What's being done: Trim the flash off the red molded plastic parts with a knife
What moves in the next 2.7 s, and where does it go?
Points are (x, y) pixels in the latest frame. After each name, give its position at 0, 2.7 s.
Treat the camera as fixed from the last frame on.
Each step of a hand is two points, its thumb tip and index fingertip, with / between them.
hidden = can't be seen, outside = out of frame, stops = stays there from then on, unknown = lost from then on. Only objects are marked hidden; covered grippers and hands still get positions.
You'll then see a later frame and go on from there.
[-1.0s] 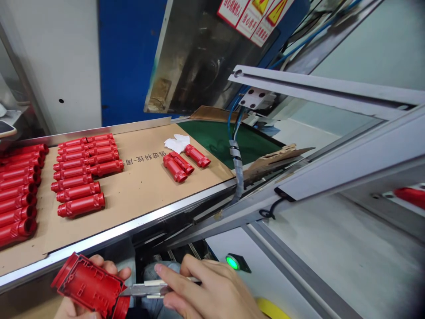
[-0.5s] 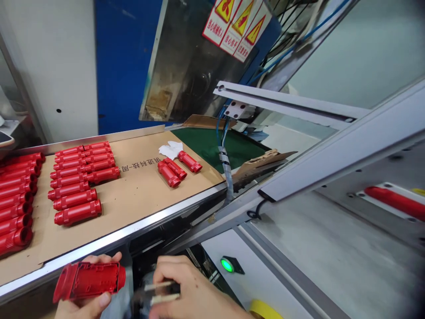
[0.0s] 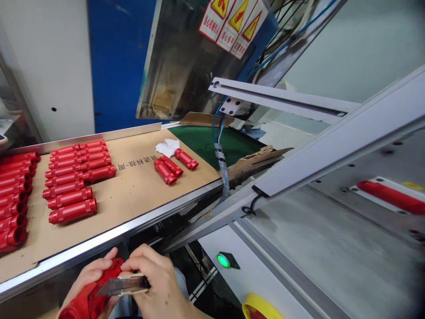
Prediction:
utility knife: (126, 284) (155, 315)
right hand: (126, 272)/(116, 273) (153, 280)/(143, 287)

